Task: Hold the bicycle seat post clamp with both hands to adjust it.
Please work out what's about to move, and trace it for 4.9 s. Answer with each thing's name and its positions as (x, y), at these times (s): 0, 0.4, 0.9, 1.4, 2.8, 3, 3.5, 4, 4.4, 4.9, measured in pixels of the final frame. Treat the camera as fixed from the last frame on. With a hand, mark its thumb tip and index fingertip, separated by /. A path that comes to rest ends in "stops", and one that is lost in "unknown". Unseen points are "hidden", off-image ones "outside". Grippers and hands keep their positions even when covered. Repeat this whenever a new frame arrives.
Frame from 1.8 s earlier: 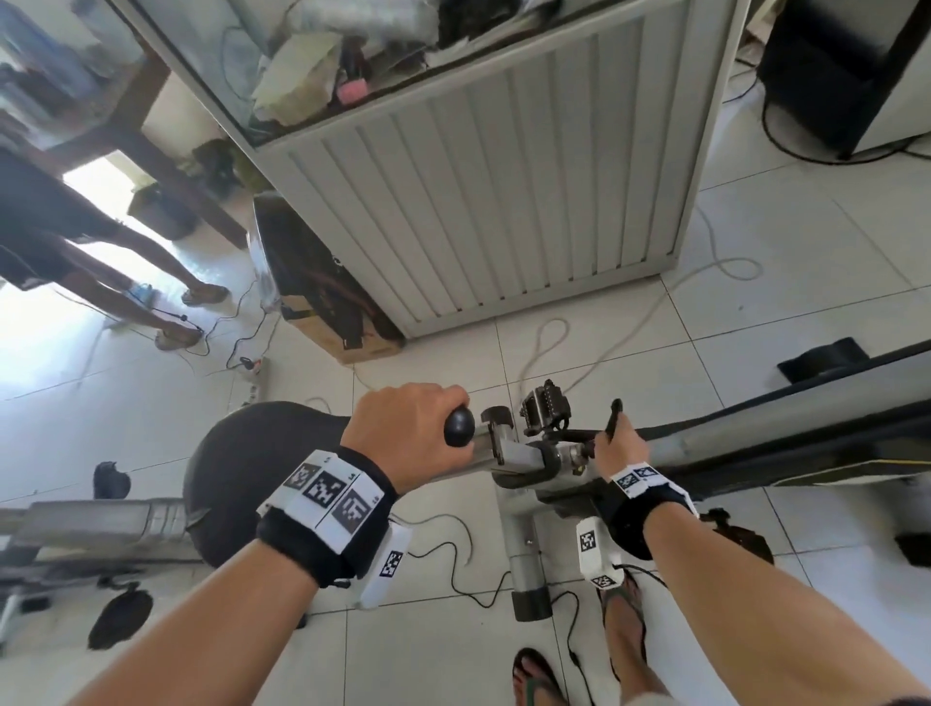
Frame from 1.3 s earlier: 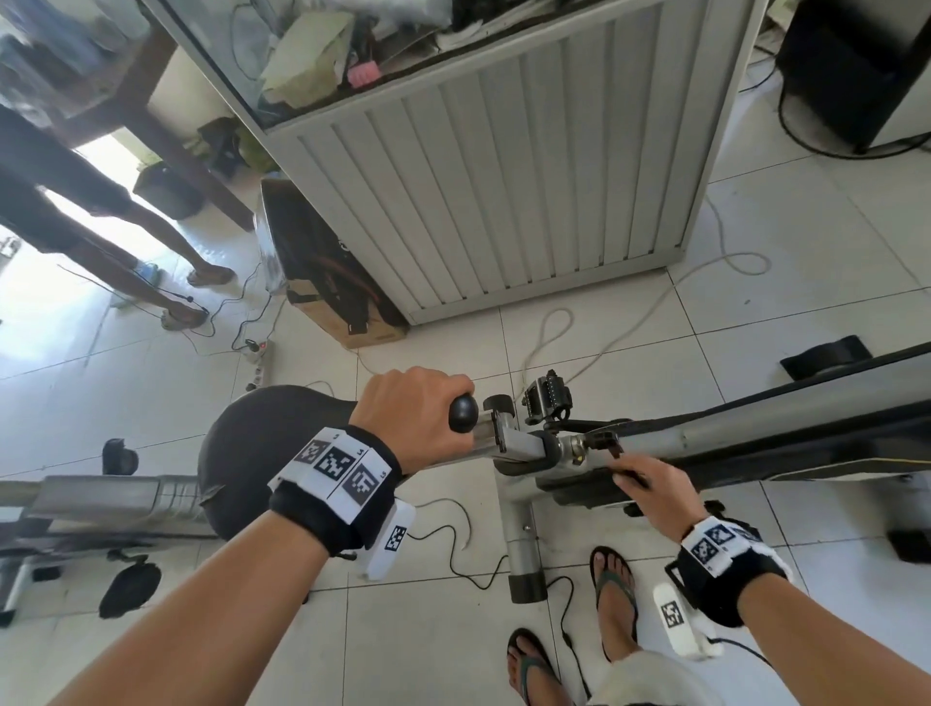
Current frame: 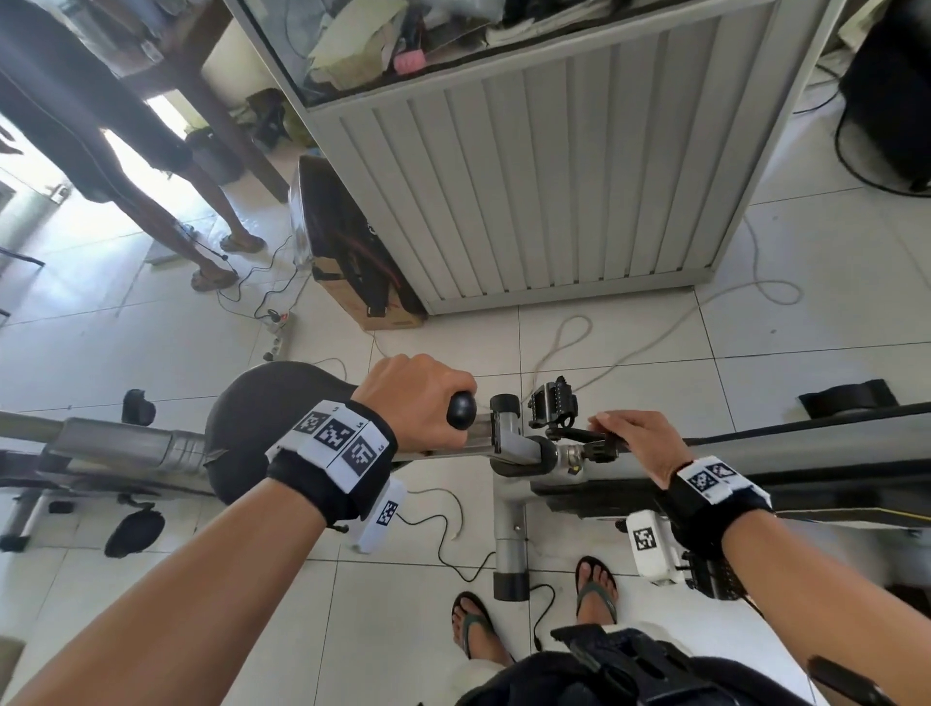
black L-shaped clamp knob: (607, 441) (611, 456) (618, 452) (617, 466) (612, 457) (618, 458) (615, 445) (616, 460) (618, 434) (621, 459)
right hand: (597, 417)/(588, 423) (602, 485)/(604, 452) (628, 468)/(634, 472) (619, 506)/(632, 495) (613, 480)/(615, 472) (636, 484)/(645, 490) (619, 446)/(624, 451) (622, 484)/(634, 475) (626, 409)/(616, 434) (634, 489)/(647, 512)

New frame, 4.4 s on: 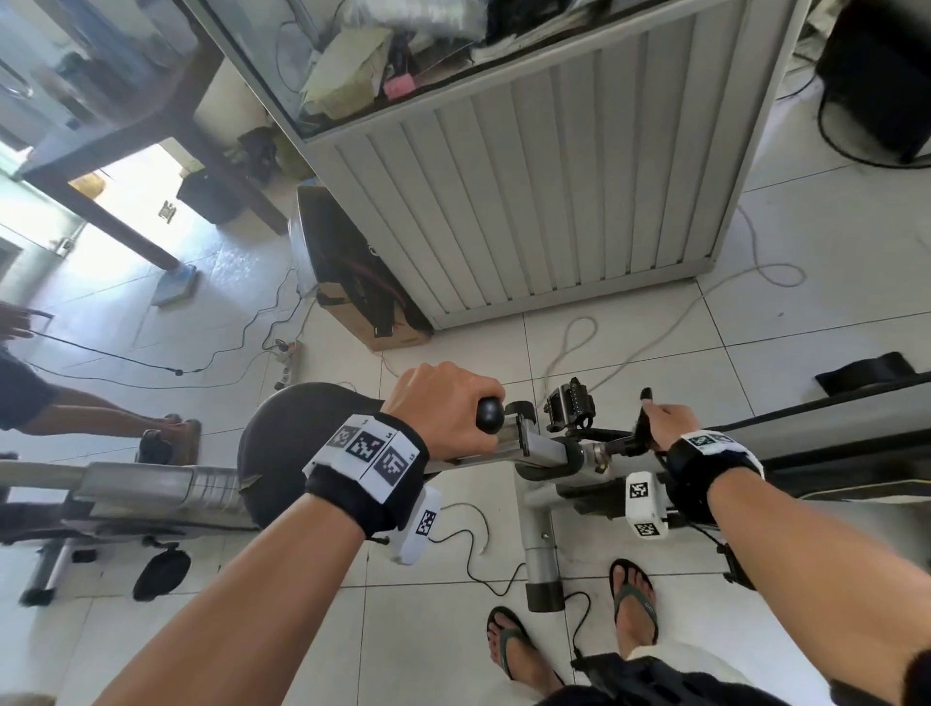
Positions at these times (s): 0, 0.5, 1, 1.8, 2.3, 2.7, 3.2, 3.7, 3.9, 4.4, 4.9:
black L-shaped clamp knob: (642, 428) (647, 453) (640, 435) (643, 425) (644, 441) (634, 446) (645, 448) (644, 441) (649, 456) (647, 430) (642, 416)
right hand: (647, 402)/(640, 428) (664, 482)/(680, 504) (652, 417)/(636, 428) (647, 402)/(636, 418) (639, 402)/(625, 428) (640, 457)/(631, 455) (664, 461)/(669, 459) (640, 412)/(636, 409) (650, 485)/(661, 488) (655, 433)/(657, 424) (637, 435)/(639, 404)

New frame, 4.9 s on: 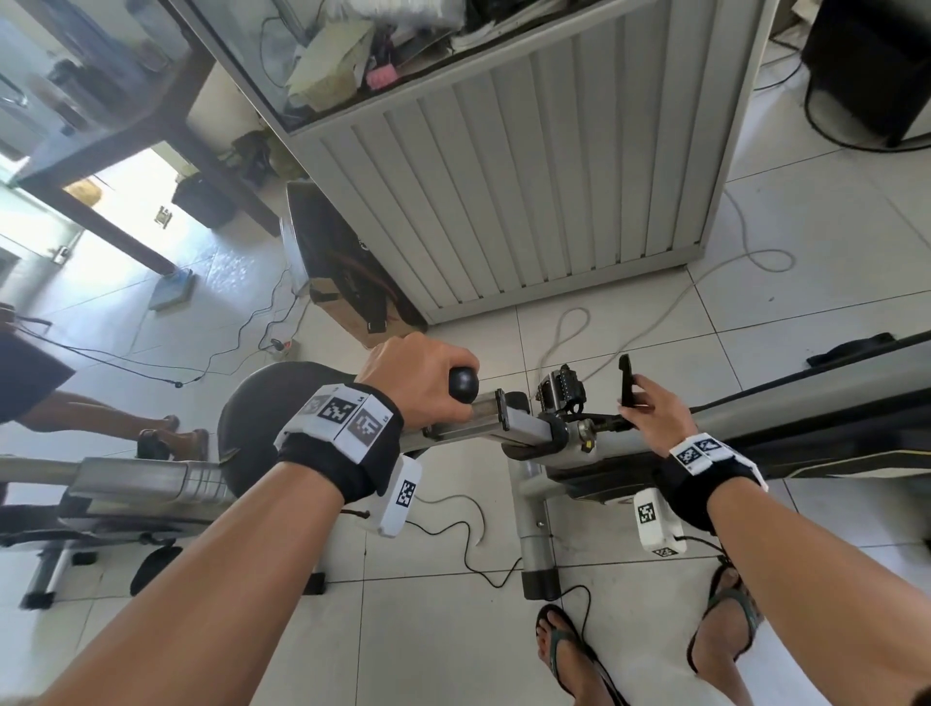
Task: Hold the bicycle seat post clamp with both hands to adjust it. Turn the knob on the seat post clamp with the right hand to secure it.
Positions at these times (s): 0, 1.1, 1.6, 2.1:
black bike saddle on metal post: (313, 416) (341, 421) (387, 428) (418, 432)
black L-shaped clamp knob: (626, 393) (640, 440) stops
left hand: (473, 409)/(473, 380) (493, 412)/(493, 387) unknown
right hand: (620, 410)/(622, 380) (741, 545)/(736, 516) unknown

